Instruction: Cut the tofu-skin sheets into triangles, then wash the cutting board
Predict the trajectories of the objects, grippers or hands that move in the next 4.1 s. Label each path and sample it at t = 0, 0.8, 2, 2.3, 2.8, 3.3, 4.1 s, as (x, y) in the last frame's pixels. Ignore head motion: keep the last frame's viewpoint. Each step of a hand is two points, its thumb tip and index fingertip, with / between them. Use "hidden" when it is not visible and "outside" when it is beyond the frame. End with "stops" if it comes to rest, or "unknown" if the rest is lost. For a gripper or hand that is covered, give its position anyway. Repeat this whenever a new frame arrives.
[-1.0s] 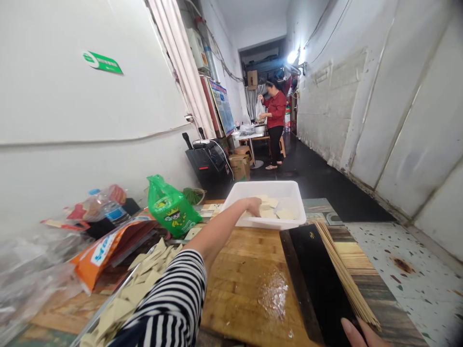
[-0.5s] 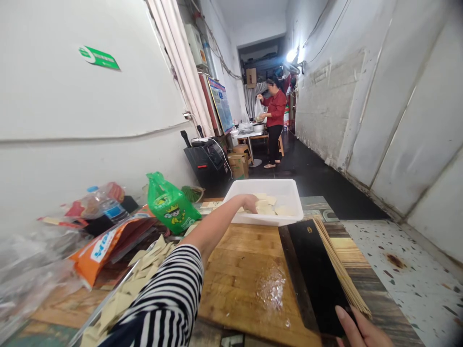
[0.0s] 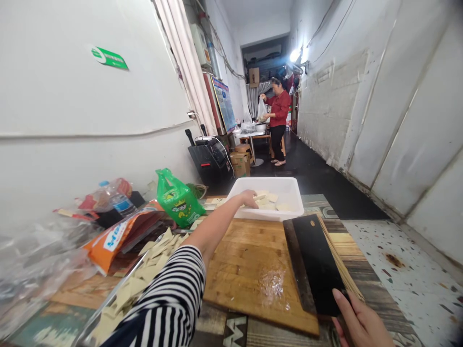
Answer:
black cleaver: (315, 264) (314, 260) (290, 284) (295, 294) (296, 301) (289, 286) (278, 298)
tofu-skin sheet: hidden (239, 236) (266, 292) (266, 292) (265, 295) (255, 287) (254, 288)
narrow tofu-skin strip: hidden (244, 227) (234, 232) stops
right hand: (330, 293)/(337, 322) (330, 287)/(338, 316) (321, 313)/(331, 321) (325, 320)/(337, 334) (323, 325)/(333, 342) (321, 318)/(334, 333) (307, 319)/(319, 331)

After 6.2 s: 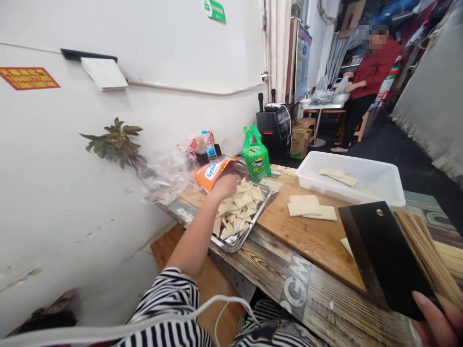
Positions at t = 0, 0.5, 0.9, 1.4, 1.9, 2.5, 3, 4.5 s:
black cleaver: hidden (403, 254) (424, 268) (422, 271) (418, 279) (413, 285) (415, 287) (461, 280)
square tofu-skin piece: (346, 246) (346, 246) (356, 248) (362, 255) (362, 255) (360, 257) (359, 259) hidden
left hand: (236, 188)/(242, 186) (240, 192)/(246, 186) (359, 259)/(351, 245) (359, 270)/(367, 260) (365, 271)/(358, 268) stops

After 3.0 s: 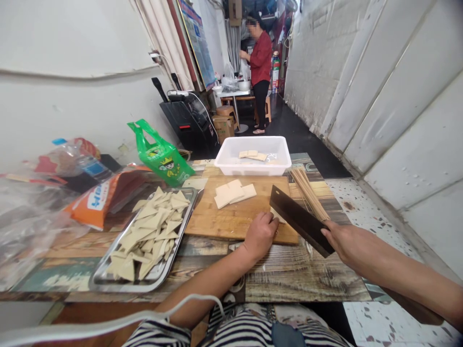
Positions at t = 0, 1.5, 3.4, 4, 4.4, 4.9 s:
black cleaver: (301, 220) (317, 203) hidden (292, 208) (292, 205) (278, 219)
tofu-skin sheet: (229, 197) (229, 197) (229, 197) (230, 191) (258, 207) (261, 224)
right hand: (323, 230)/(326, 239) (348, 235)/(352, 250) unknown

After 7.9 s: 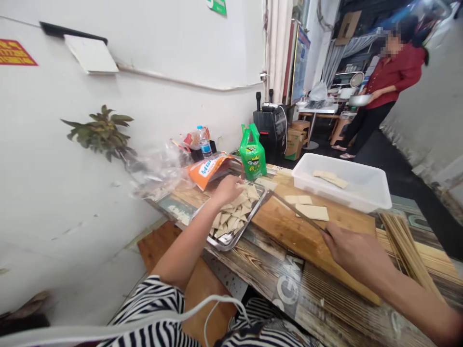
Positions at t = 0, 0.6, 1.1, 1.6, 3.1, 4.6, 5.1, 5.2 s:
black cleaver: (298, 212) (310, 203) (345, 224) (400, 257) (388, 270) hidden hidden hidden
square tofu-skin piece: (342, 241) (342, 241) (342, 241) (342, 241) (346, 247) (352, 256) (278, 198) (255, 195)
left hand: (244, 190)/(246, 187) (264, 222)/(269, 217) (270, 238)/(279, 228) (254, 195)/(255, 195) (343, 255)/(339, 257) (345, 264)/(357, 260) (275, 204)/(279, 198) (255, 197)/(261, 192)
right hand: (322, 231)/(327, 235) (335, 223)/(346, 222) unknown

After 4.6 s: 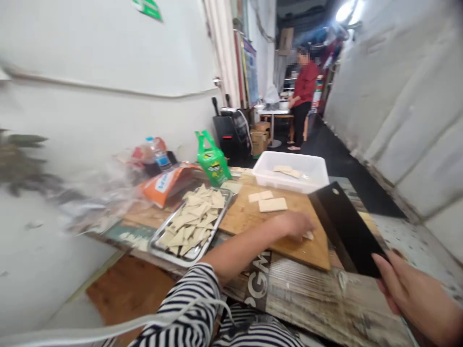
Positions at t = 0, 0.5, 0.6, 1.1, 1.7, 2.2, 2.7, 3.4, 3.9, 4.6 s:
black cleaver: hidden hidden hidden (331, 234) (340, 238) (322, 225) (317, 234) (312, 229) (304, 237) (303, 232)
tofu-skin sheet: (273, 204) (273, 204) (273, 204) (274, 204) (279, 197) (294, 229) (291, 232) (283, 230) (280, 231) (280, 234)
square tofu-skin piece: (307, 233) (239, 198) (217, 200) hidden hidden hidden hidden hidden hidden hidden
left hand: (302, 242)/(310, 235) (236, 205)/(240, 198) (217, 202)/(223, 196) (265, 211)/(269, 204) (278, 202)/(275, 203) (291, 234)/(288, 223) (290, 244)/(291, 236) (280, 239)/(283, 239) stops

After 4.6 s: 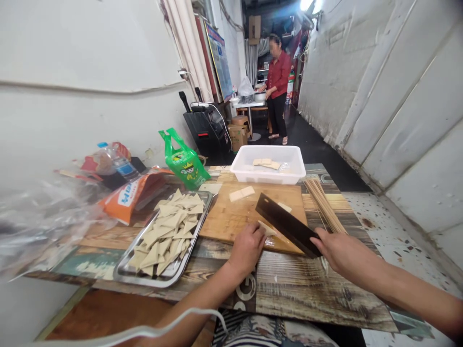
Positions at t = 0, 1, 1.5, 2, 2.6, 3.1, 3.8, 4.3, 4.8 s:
black cleaver: (288, 225) hidden hidden hidden (320, 212) (301, 218) (300, 220) (299, 219) (308, 196)
tofu-skin sheet: (266, 229) (261, 228) (251, 218) hidden hidden hidden hidden hidden hidden
square tofu-skin piece: (284, 207) (284, 207) (284, 207) (284, 207) (284, 211) (281, 218) stops
left hand: (264, 234)/(266, 234) (270, 228)/(262, 221) (256, 211)/(248, 215) (209, 190)/(202, 189) (287, 222)/(287, 204) (282, 225)/(279, 227) (281, 225)/(280, 227) (280, 226)/(281, 226) (284, 228)/(284, 217)

